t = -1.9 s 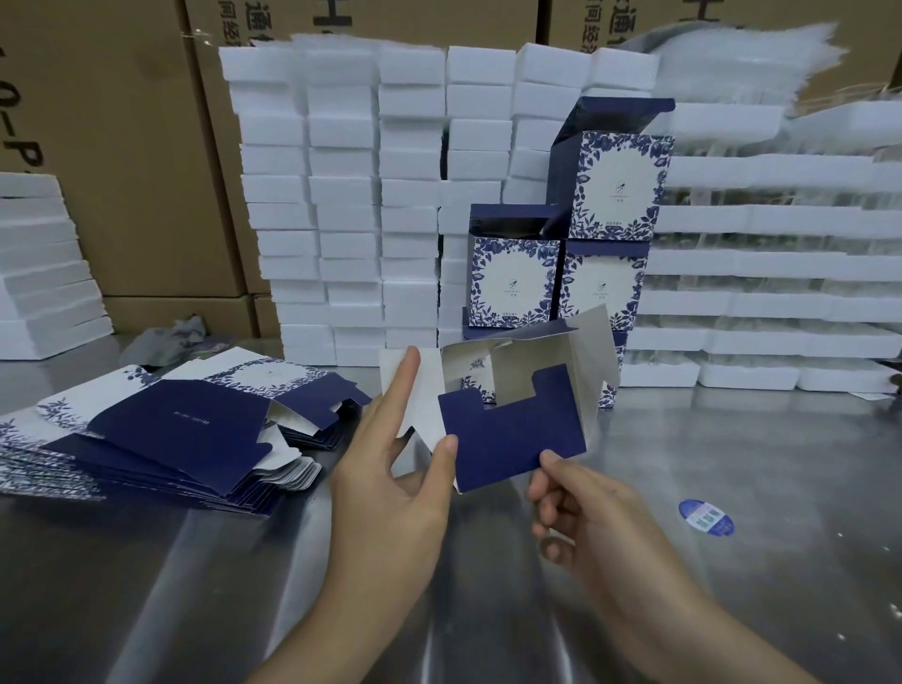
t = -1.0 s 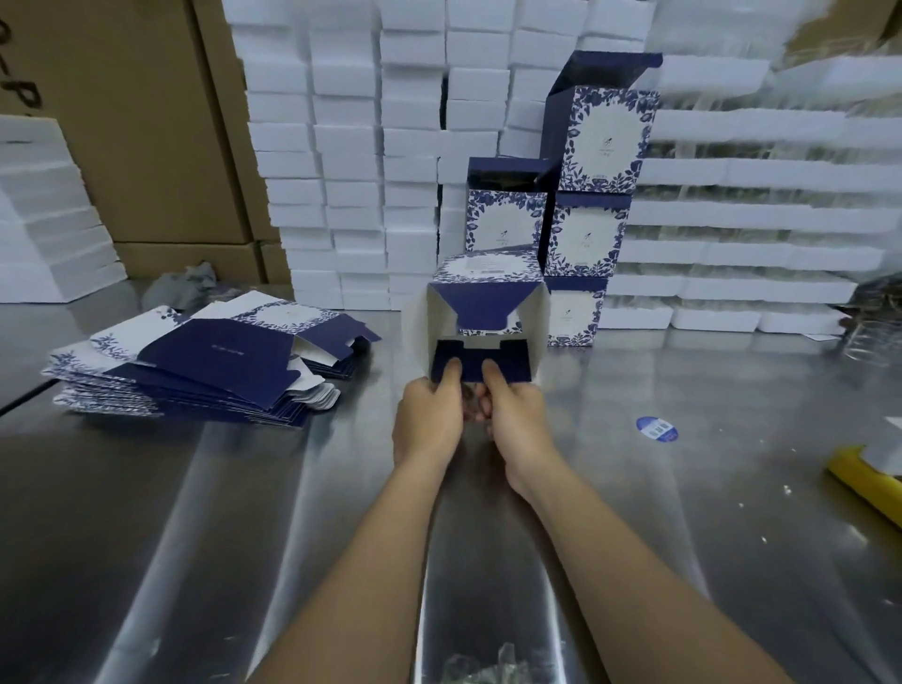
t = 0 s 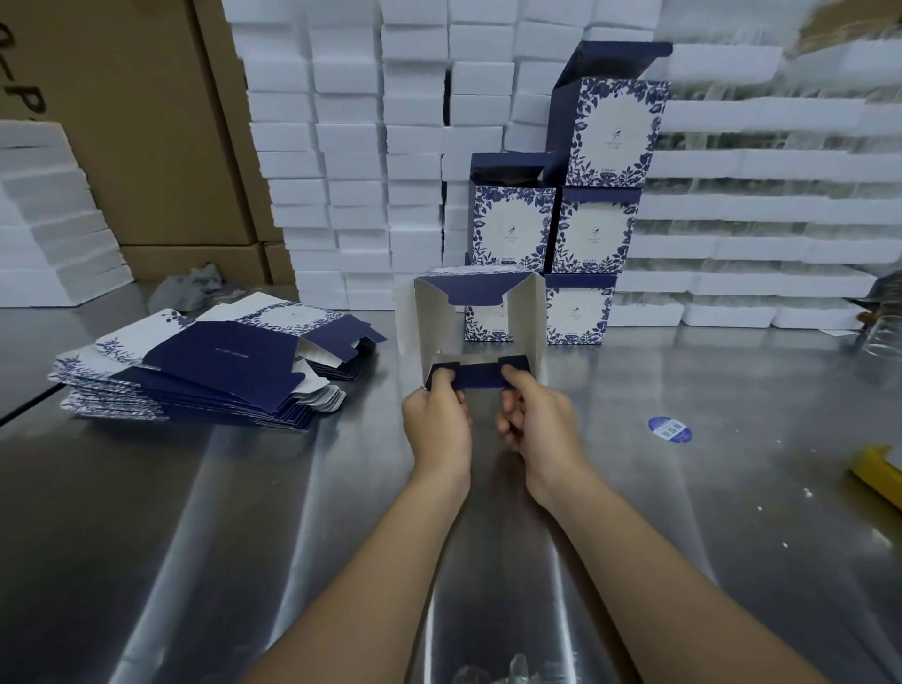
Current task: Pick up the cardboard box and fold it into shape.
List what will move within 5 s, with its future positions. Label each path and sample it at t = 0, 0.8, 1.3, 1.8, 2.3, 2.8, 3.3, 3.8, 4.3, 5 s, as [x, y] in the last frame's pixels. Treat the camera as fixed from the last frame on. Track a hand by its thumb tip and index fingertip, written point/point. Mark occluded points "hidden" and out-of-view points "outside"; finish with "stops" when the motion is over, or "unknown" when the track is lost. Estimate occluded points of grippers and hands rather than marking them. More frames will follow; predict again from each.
navy and white floral cardboard box: [476, 330] [478, 325] [479, 324] [480, 324] [483, 324] [491, 323] [483, 303] [480, 305] [496, 313] [472, 298]
left hand: [448, 379]/[457, 397] [443, 368]/[451, 391] [440, 368]/[452, 391] [439, 368]/[454, 391] [437, 369]/[454, 390] [461, 362]/[475, 380] [451, 356]/[463, 396] [448, 352]/[463, 387] [464, 341]/[476, 396] [502, 345]/[508, 373]
right hand: [499, 370]/[505, 405] [490, 368]/[490, 399] [488, 367]/[486, 397] [488, 368]/[486, 392] [496, 357]/[483, 388] [490, 363]/[487, 378] [544, 326]/[538, 347] [514, 330]/[526, 327] [540, 320]/[534, 351] [514, 330]/[502, 353]

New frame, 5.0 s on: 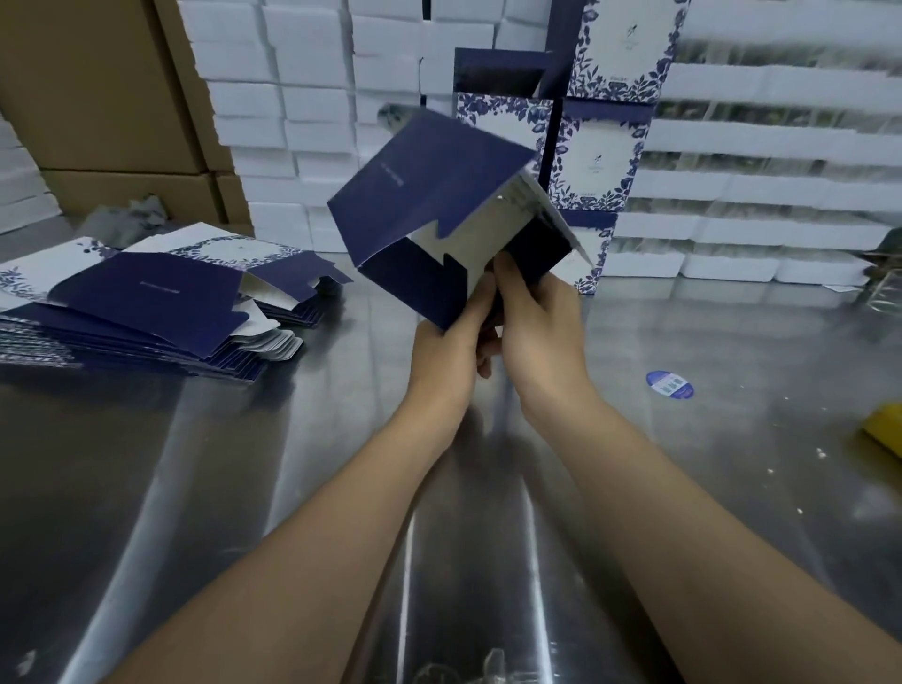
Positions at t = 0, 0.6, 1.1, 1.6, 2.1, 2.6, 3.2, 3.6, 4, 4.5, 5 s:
navy and white floral cardboard box: [451, 219] [468, 222] [490, 258] [492, 289] [392, 209] [433, 218] [494, 262] [447, 287] [435, 267] [450, 279] [451, 282]
left hand: [486, 280]/[492, 313] [472, 291]/[465, 309] [401, 216]/[440, 220] [438, 250]/[430, 243] [331, 278]/[329, 262] [411, 290]/[426, 309] [376, 329]/[367, 265] [459, 357]/[371, 223] [437, 326]/[366, 221] [435, 327]/[391, 238] [442, 325]/[395, 237]
right hand: [501, 260]/[486, 289] [522, 279]/[516, 307] [569, 231]/[575, 280] [543, 207]/[551, 226] [425, 281]/[472, 272] [484, 285]/[470, 313] [563, 251]/[573, 294] [506, 307]/[523, 237] [497, 346]/[507, 245] [465, 327]/[500, 247] [466, 330]/[498, 257]

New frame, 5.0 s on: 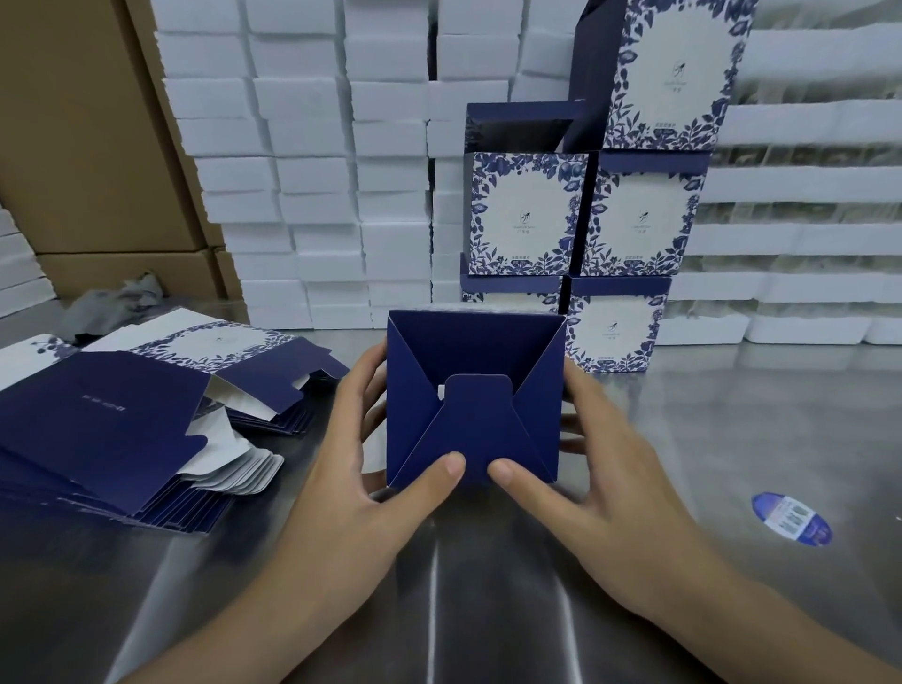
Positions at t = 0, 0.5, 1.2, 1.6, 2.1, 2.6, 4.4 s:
navy and white floral cardboard box: [475, 398] [472, 404] [473, 410] [489, 409] [487, 414] [476, 414] [457, 422]
left hand: [465, 467]/[394, 342] [466, 471]/[399, 352] [441, 458]/[395, 362] [453, 475]/[399, 380] [416, 437]/[404, 374] [444, 450]/[404, 372] [347, 392]/[385, 403]
right hand: [499, 466]/[536, 353] [491, 478]/[530, 357] [526, 439]/[542, 349] [516, 456]/[543, 367] [544, 432]/[543, 365] [509, 461]/[536, 362] [520, 484]/[499, 463]

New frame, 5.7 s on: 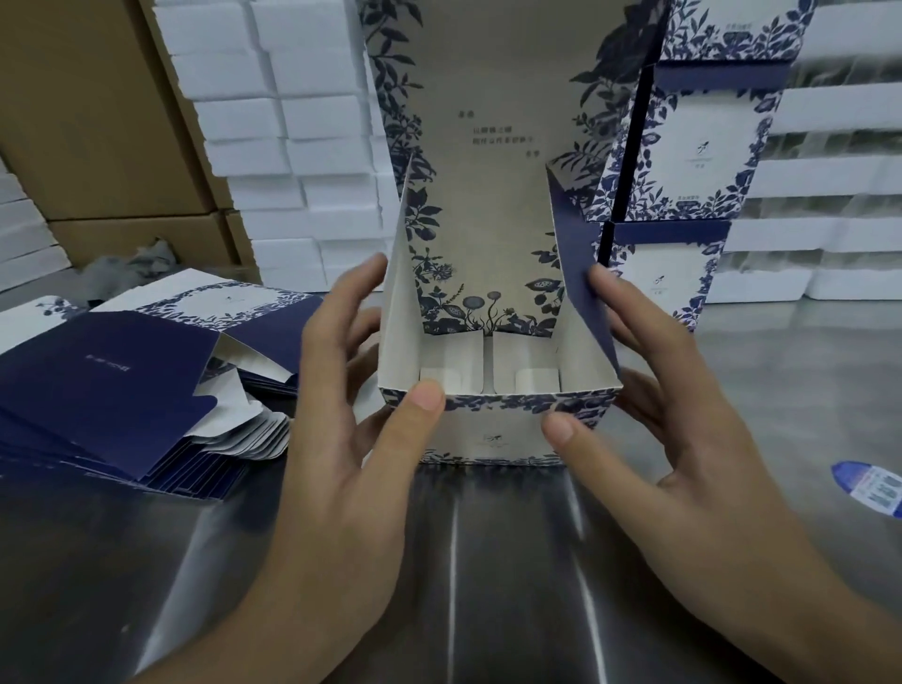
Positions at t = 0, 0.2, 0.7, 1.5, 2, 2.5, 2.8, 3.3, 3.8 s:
navy and white floral cardboard box: [496, 331] [504, 324] [521, 327] [521, 331] [593, 313] [550, 335] [540, 332] [526, 333] [538, 302]
left hand: [429, 386]/[391, 261] [434, 394]/[460, 293] [452, 411]/[474, 352] [580, 490]/[395, 285] [517, 448]/[464, 352] [475, 426]/[436, 370] [479, 418]/[435, 362] [374, 332]/[379, 280] [472, 339]/[426, 300]
right hand: [555, 427]/[600, 276] [582, 417]/[592, 285] [599, 385]/[641, 377] [538, 455]/[503, 492] [531, 427]/[546, 521] [531, 425]/[579, 505] [551, 408]/[560, 489] [596, 386]/[627, 429] [574, 369]/[631, 249]

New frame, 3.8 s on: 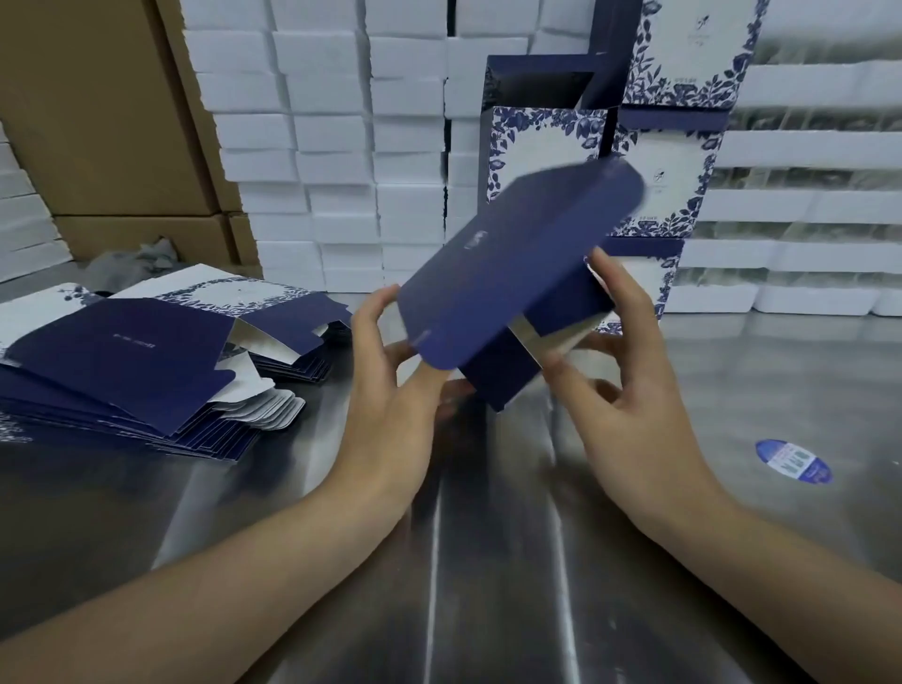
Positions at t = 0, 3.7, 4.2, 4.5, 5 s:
navy and white floral cardboard box: [514, 296] [515, 326] [484, 309] [523, 319] [472, 305]
right hand: [542, 351]/[588, 256] [612, 284]/[605, 324] [537, 382]/[549, 279] [543, 358]/[547, 313] [486, 394]/[512, 293]

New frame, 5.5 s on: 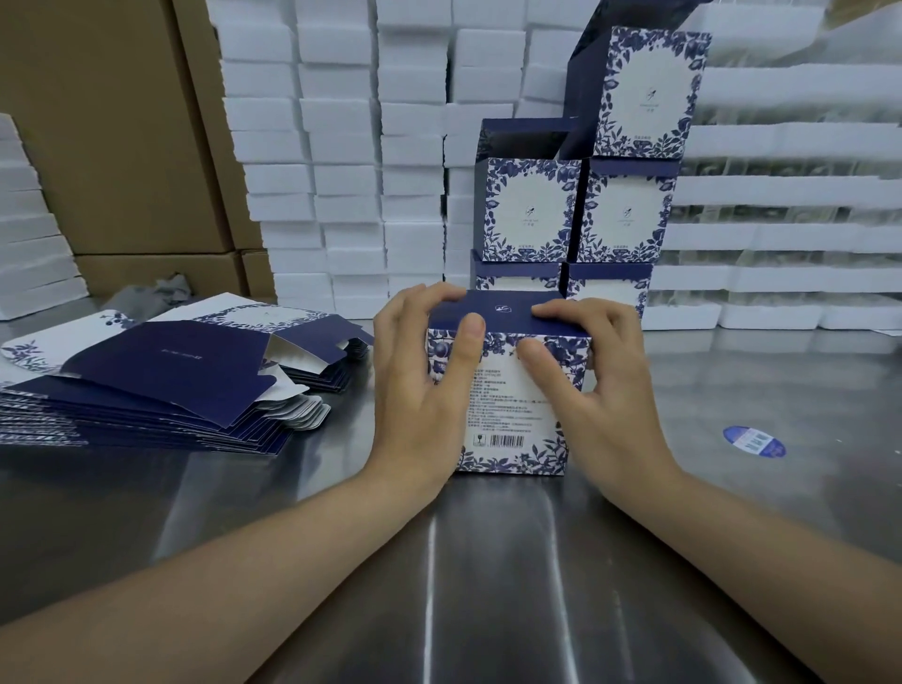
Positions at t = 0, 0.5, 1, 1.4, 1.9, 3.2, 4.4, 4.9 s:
navy and white floral cardboard box: [505, 384] [507, 372] [499, 337] [499, 344] [500, 341] [492, 343] [488, 354] [468, 337]
left hand: [473, 320]/[467, 294] [486, 331]/[492, 320] [450, 338]/[468, 308] [469, 374]/[482, 296] [497, 350]/[501, 328] [473, 344]/[442, 293] [454, 325]/[421, 288] [417, 290]/[409, 260]
right hand: [528, 344]/[535, 309] [556, 329]/[547, 318] [560, 341]/[557, 319] [525, 381]/[532, 299] [515, 361]/[512, 330] [535, 345]/[542, 314] [550, 345]/[553, 304] [504, 378]/[535, 285]

